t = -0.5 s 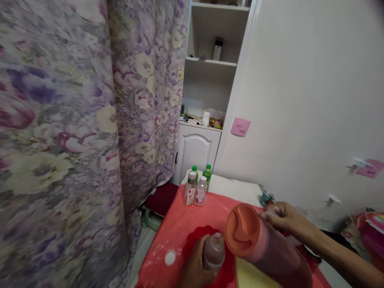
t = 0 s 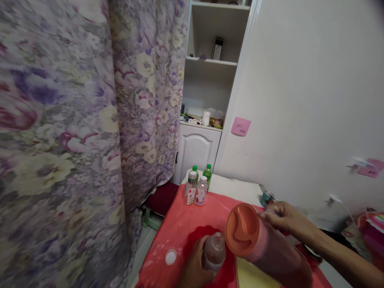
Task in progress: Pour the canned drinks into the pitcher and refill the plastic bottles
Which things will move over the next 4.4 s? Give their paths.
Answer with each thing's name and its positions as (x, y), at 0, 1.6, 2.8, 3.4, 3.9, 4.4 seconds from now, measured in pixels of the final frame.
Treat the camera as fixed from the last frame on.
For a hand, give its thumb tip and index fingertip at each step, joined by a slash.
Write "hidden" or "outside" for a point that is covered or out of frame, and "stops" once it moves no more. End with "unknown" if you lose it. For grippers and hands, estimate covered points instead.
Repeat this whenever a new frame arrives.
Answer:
right hand: (258, 212)/(277, 223) (261, 214)/(280, 229) (303, 238)/(306, 256) (298, 246)/(300, 262) (303, 255)/(296, 261) (301, 249)/(295, 246)

